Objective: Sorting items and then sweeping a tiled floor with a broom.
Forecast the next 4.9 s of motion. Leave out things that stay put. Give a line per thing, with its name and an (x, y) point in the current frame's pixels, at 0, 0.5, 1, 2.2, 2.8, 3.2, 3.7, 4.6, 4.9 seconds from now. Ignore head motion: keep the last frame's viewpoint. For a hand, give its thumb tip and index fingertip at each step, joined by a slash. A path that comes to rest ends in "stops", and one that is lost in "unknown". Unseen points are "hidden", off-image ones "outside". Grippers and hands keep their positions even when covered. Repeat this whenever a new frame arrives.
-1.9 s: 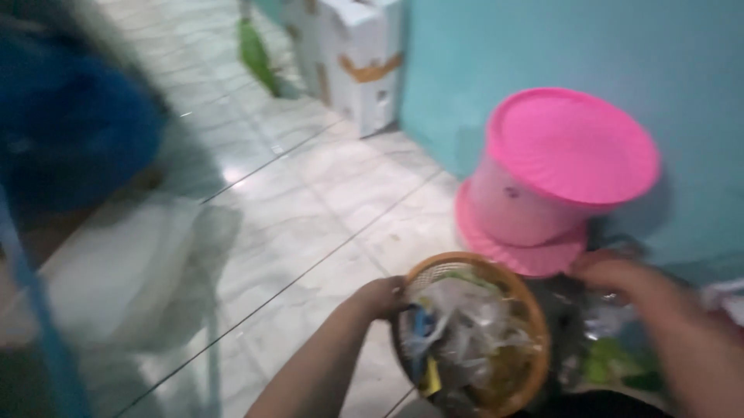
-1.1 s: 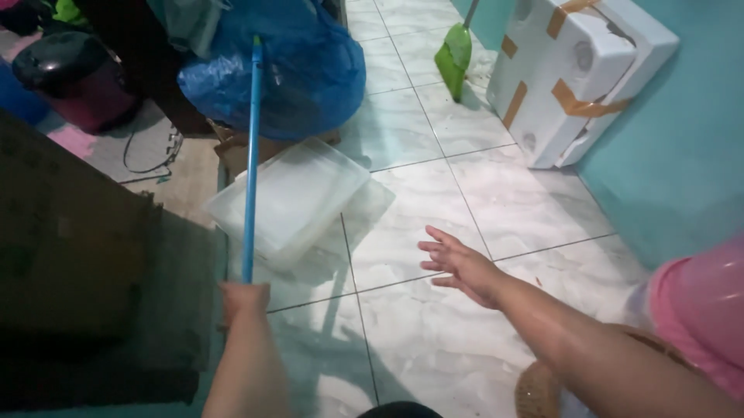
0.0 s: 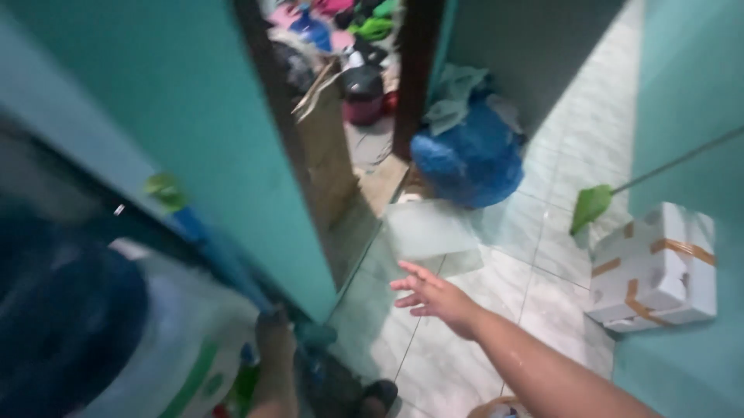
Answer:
blue-handled mop: (250, 290) (203, 273) (221, 244) stops
translucent white plastic container: (430, 230) (430, 230) (430, 230) (430, 230) (429, 239) (424, 238) (353, 241) (400, 182) (401, 126)
left hand: (283, 313)/(277, 314) (272, 304)/(268, 320) (309, 312)/(311, 320) (392, 214)/(386, 222) (392, 254)/(382, 259) (387, 255)/(383, 257) (335, 294)/(327, 285) (360, 216)/(349, 223) (378, 190)/(353, 190)
right hand: (411, 278)/(401, 265) (352, 279)/(350, 273) (371, 247)/(370, 247) (482, 185)/(482, 194) (462, 221)/(471, 230) (456, 230)/(460, 231) (383, 213)/(382, 204) (444, 147)/(440, 157) unknown

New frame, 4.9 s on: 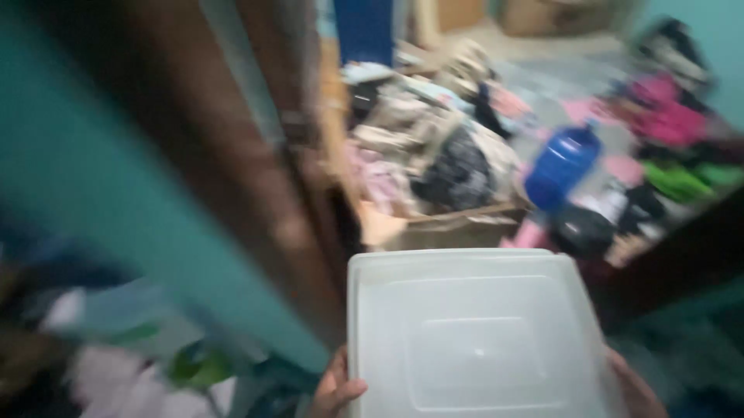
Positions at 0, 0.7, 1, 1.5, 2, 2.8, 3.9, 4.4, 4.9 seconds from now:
translucent white plastic container: (477, 346) outside outside outside outside outside hidden hidden hidden
left hand: (359, 381)/(365, 342) outside outside outside outside outside outside outside outside

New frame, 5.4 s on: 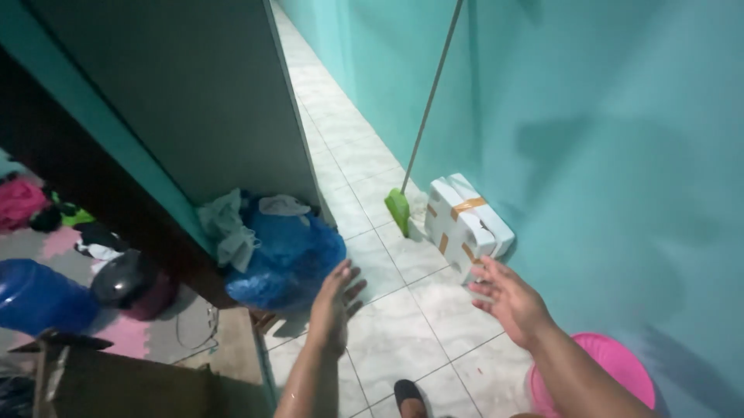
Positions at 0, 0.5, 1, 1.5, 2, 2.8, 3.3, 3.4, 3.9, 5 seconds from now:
green broom with white handle: (430, 102) (430, 102) (430, 102) (430, 102) (396, 90) (371, 129) (382, 228) (389, 244) (380, 188) (383, 158)
left hand: (344, 273)/(348, 261) (288, 157)/(294, 160) (320, 99)/(328, 104) (325, 120)/(331, 127) (338, 117)/(343, 126) (370, 140)/(384, 137) (379, 245)/(392, 253) (389, 257)/(400, 263) (394, 201)/(405, 197) (391, 170)/(401, 160)
right hand: (496, 266)/(481, 257) (393, 136)/(388, 137) (378, 105)/(405, 79) (416, 66)/(429, 80) (393, 56)/(398, 60) (345, 54)/(347, 66) (347, 140)/(348, 144) (349, 174)/(351, 176) (335, 111)/(338, 116) (354, 107)/(355, 101)

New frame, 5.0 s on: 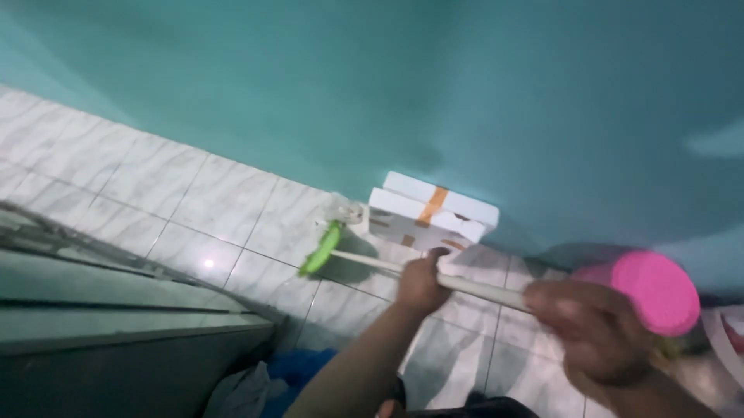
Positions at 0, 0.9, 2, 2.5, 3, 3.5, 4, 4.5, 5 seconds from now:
green broom with white handle: (448, 281) (434, 235) (354, 212) (272, 169) (310, 129) (292, 82) (248, 76) (217, 45) (111, 55)
left hand: (456, 285)/(448, 255) (444, 230)/(426, 214) (349, 200)/(335, 193) (295, 161)/(285, 161) (334, 142)/(337, 129) (308, 87)/(308, 76) (279, 94)/(279, 87) (238, 56)/(242, 44) (159, 74)/(148, 65)
right hand: (560, 318)/(562, 307) (453, 89)/(462, 96) (396, 164)/(424, 154) (268, 143)/(291, 121) (306, 48)/(333, 45) outside outside outside outside

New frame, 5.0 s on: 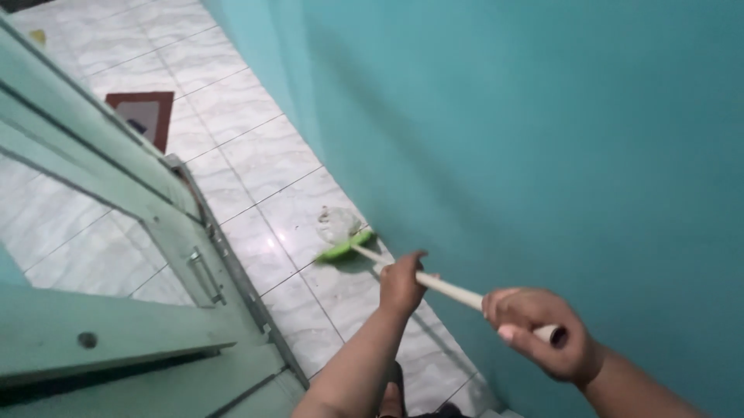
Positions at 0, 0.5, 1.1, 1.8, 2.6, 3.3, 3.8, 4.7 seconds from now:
green broom with white handle: (424, 280) (368, 297) (305, 130) (292, 65) (231, 18) outside outside outside
left hand: (437, 278)/(430, 256) (381, 296)/(378, 279) (327, 140)/(314, 136) (323, 91)/(326, 89) (268, 58)/(263, 43) outside outside outside
right hand: (510, 329)/(540, 341) (387, 176)/(406, 192) (316, 33)/(346, 44) outside/(356, 3) outside outside outside outside

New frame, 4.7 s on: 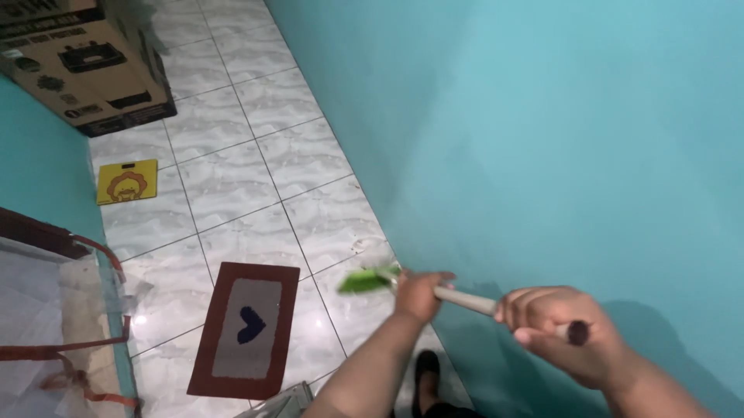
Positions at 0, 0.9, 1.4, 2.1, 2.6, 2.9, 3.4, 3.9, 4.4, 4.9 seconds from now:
green broom with white handle: (444, 294) (377, 170) (277, 100) (41, 193) (106, 279) (104, 292) (95, 281) (28, 205) (131, 194) (261, 267)
red-bordered doormat with heart: (248, 329) (248, 329) (248, 329) (248, 329) (253, 320) (262, 315) (240, 319) (155, 375) (272, 320) (387, 322)
left hand: (447, 286)/(452, 277) (384, 183)/(370, 164) (237, 302)/(233, 310) (225, 358)/(234, 364) (275, 350)/(294, 371) (276, 353)/(306, 362) (242, 340)/(253, 340) (174, 352)/(183, 357) (302, 334)/(308, 345) (395, 329)/(397, 339)
right hand: (517, 333)/(558, 339) (413, 164)/(445, 157) (271, 66)/(288, 80) outside/(4, 179) (39, 291)/(46, 287) (44, 307)/(64, 302) (47, 295)/(54, 291) outside outside (217, 266)/(228, 254)

